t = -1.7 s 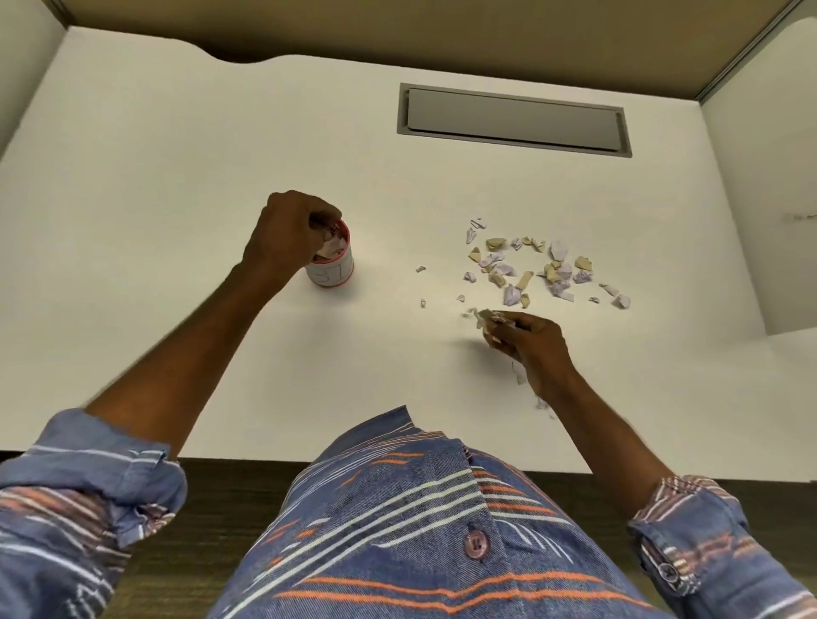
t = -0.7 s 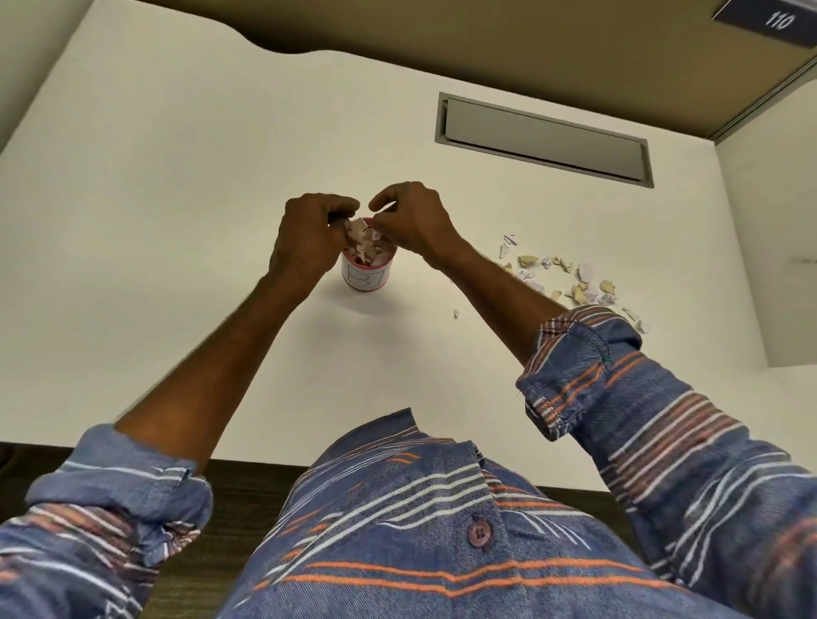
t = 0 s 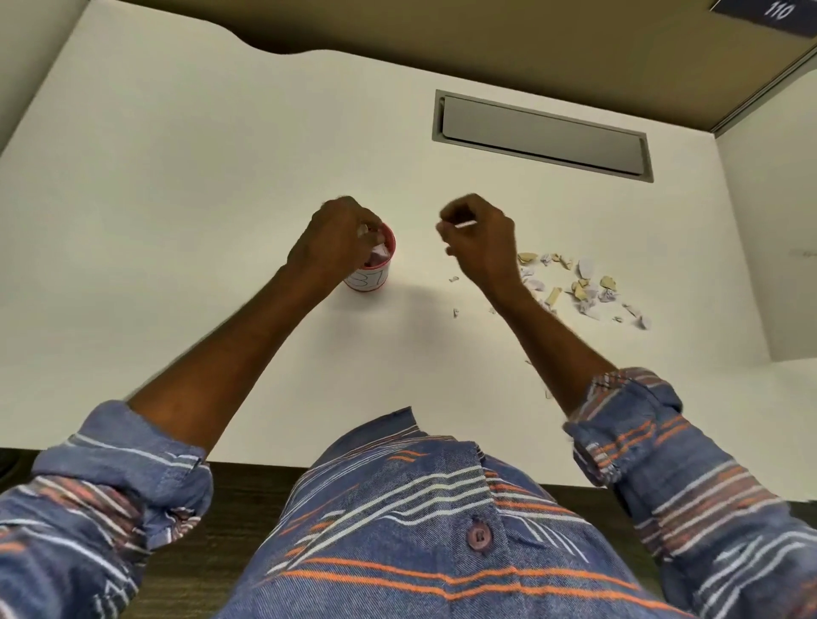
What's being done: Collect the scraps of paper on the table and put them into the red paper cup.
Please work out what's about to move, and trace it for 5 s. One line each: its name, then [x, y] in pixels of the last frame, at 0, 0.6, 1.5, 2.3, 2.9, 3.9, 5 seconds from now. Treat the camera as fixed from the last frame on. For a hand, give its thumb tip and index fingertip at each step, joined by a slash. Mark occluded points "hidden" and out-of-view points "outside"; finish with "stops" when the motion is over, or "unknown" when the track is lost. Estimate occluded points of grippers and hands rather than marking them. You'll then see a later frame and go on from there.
bunch of white and tan paper scraps: hidden [567, 405] [507, 356] [554, 330] hidden hidden [576, 374]
bunch of white and tan paper scraps: [526, 282] [526, 282] [526, 282] [526, 282] [524, 304] hidden hidden
left hand: [381, 239]/[384, 234] [365, 251]/[365, 248] [456, 321]/[464, 316] [498, 336]/[513, 324] [531, 332]/[527, 309] [496, 368]/[496, 345] [486, 317]/[492, 306]
right hand: [446, 227]/[449, 223] [601, 383]/[610, 376] [522, 376]/[516, 354] [554, 357]/[552, 341] [572, 351]/[579, 323] [575, 400]/[565, 370] [582, 371]/[580, 361]

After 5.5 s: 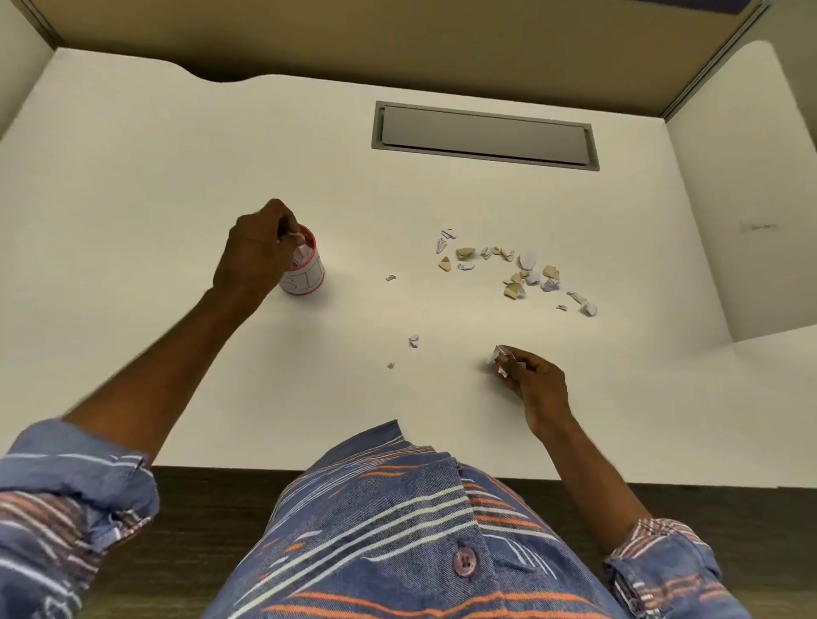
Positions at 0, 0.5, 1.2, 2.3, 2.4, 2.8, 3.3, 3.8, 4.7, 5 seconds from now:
bunch of white and tan paper scraps: [500, 360] [405, 297] [282, 238] hidden hidden hidden hidden hidden hidden hidden
bunch of white and tan paper scraps: [466, 257] [466, 257] [466, 257] [466, 257] [466, 257] [466, 257] [466, 257] [466, 257] [458, 265] [454, 274]
bunch of white and tan paper scraps: [514, 288] [514, 288] [514, 288] [514, 288] [514, 288] [514, 288] [514, 288] [514, 288] [503, 315] [522, 344]
left hand: [295, 237]/[293, 232] [267, 242]/[285, 225] [257, 234]/[266, 210] [293, 237]/[304, 235] [293, 232]/[305, 229] [382, 368]/[385, 353] [393, 353]/[394, 351] [391, 295]/[402, 294] [450, 277]/[462, 270] [449, 274]/[455, 268]
right hand: [501, 359]/[500, 349] [407, 296]/[408, 291] [289, 233]/[291, 225] [473, 386]/[464, 370] [508, 387]/[510, 365] [460, 387]/[472, 354] [544, 418]/[524, 400] [565, 325]/[569, 303] [518, 330]/[509, 312] [549, 369]/[528, 340]

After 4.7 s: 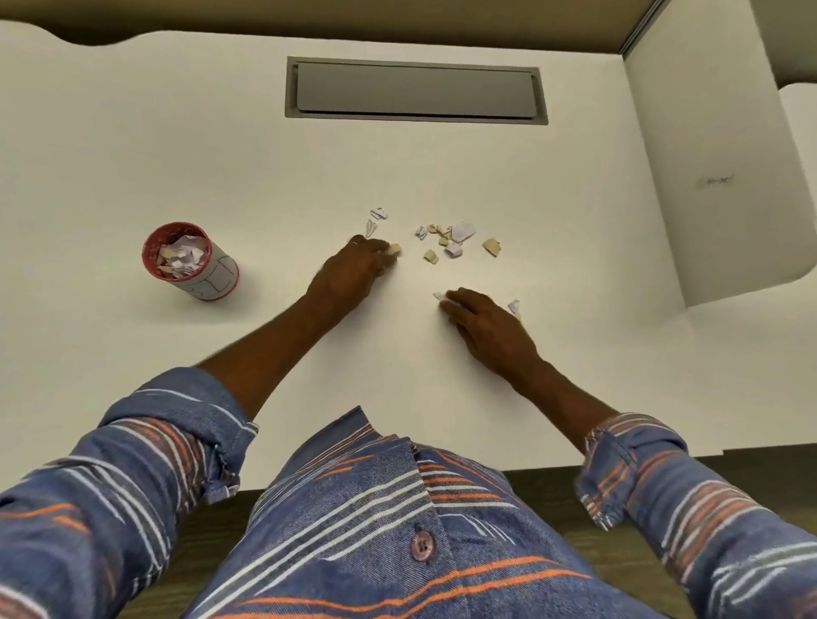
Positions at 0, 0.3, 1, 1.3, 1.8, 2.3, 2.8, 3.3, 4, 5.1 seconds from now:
bunch of white and tan paper scraps: [391, 250] [386, 260] hidden hidden hidden [278, 239] [198, 253] hidden hidden hidden
bunch of white and tan paper scraps: [444, 300] [467, 329] [462, 334] [450, 336] [450, 332] [441, 336] [431, 341] [312, 286] [168, 241] hidden
left hand: [380, 265]/[394, 256] [377, 263]/[383, 255] [410, 265]/[418, 255] [409, 264]/[401, 272] [381, 290]/[386, 285] [271, 236]/[274, 231] [182, 248]/[187, 243] [175, 261]/[193, 258] [108, 247]/[137, 220] [188, 263]/[189, 253]
right hand: [457, 318]/[448, 298] [494, 355]/[470, 327] [460, 352]/[463, 321] [460, 360]/[447, 337] [459, 348]/[452, 333] [455, 341]/[448, 328] [439, 350]/[433, 340] [302, 284]/[306, 275] [162, 235]/[155, 222] [484, 302]/[491, 287]

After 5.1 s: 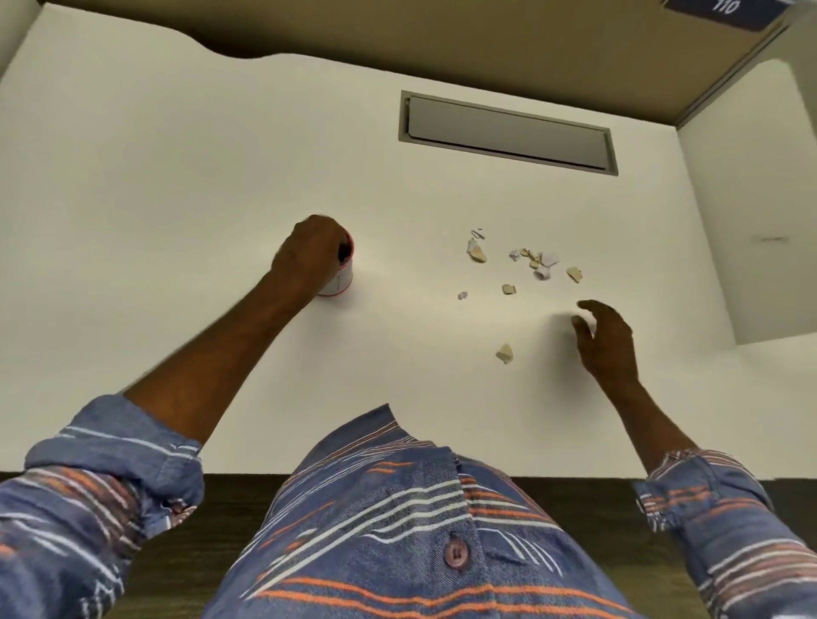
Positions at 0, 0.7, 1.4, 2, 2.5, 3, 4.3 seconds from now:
bunch of white and tan paper scraps: [476, 248] [476, 248] [476, 248] [480, 255] [478, 280] [477, 306] [329, 241]
bunch of white paper scraps: [544, 264] [544, 264] [544, 264] [544, 264] [542, 298] [532, 309] [345, 238]
left hand: [336, 255]/[332, 247] [448, 299]/[458, 287] [466, 301]/[472, 287] [497, 282]/[498, 216] [481, 287]/[483, 273] [473, 312]/[483, 303] [329, 234]/[319, 219]
right hand: [579, 321]/[583, 309] [501, 381]/[488, 360] [526, 317]/[509, 302] [547, 292]/[565, 254] [557, 323]/[553, 299] [554, 339]/[537, 311] [352, 239]/[357, 232]

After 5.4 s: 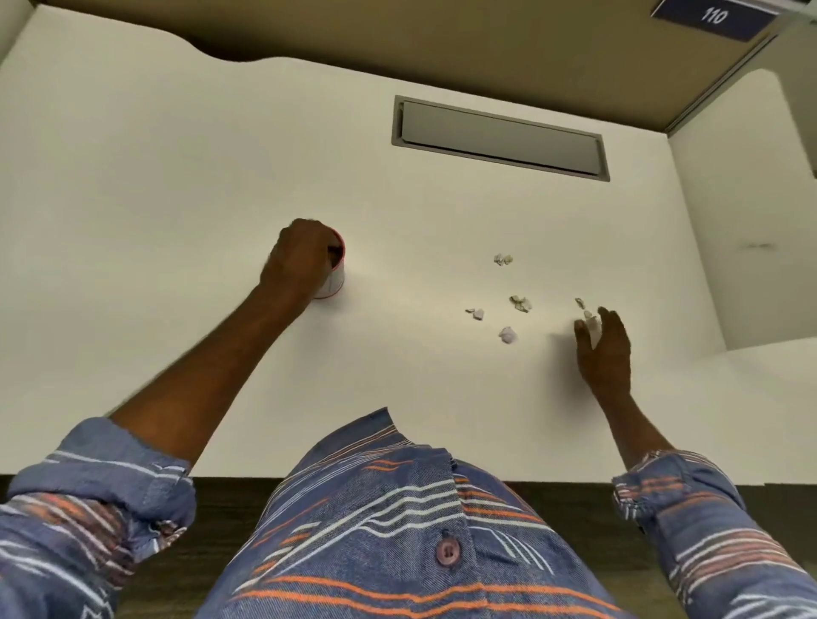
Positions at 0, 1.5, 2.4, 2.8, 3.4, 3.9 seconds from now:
tan paper scrap: [592, 327] [310, 252] [310, 252] [310, 252] hidden hidden
small bunch of paper scraps: [520, 304] hidden hidden [472, 318] [344, 257] [329, 252]
small white and tan paper scraps: [503, 259] [493, 263] [513, 303] [522, 322] [526, 317] [411, 280]
left hand: [325, 253]/[330, 254] [497, 340]/[503, 334] [470, 317]/[474, 314] [469, 321]/[475, 318] [347, 251]/[348, 241] [328, 254]/[337, 242]
right hand: [581, 326]/[600, 317] [515, 288]/[493, 262] [551, 333]/[528, 308] [546, 340]/[531, 330] [535, 324]/[530, 321] [416, 284]/[412, 279]

